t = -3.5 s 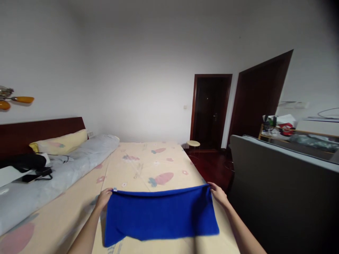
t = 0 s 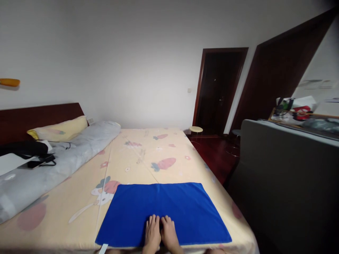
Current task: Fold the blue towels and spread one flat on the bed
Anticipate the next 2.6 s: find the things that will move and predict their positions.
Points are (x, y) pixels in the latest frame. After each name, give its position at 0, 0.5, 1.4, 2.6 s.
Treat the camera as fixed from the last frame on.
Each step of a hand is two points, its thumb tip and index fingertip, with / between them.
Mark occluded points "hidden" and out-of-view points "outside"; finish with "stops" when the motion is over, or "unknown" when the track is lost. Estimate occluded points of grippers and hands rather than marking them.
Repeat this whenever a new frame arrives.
left hand: (158, 229)/(163, 217) (104, 236)/(107, 231) (121, 216)/(122, 207) (123, 188)/(119, 183)
right hand: (162, 231)/(157, 223) (220, 231)/(221, 231) (207, 213)/(207, 207) (199, 190)/(202, 186)

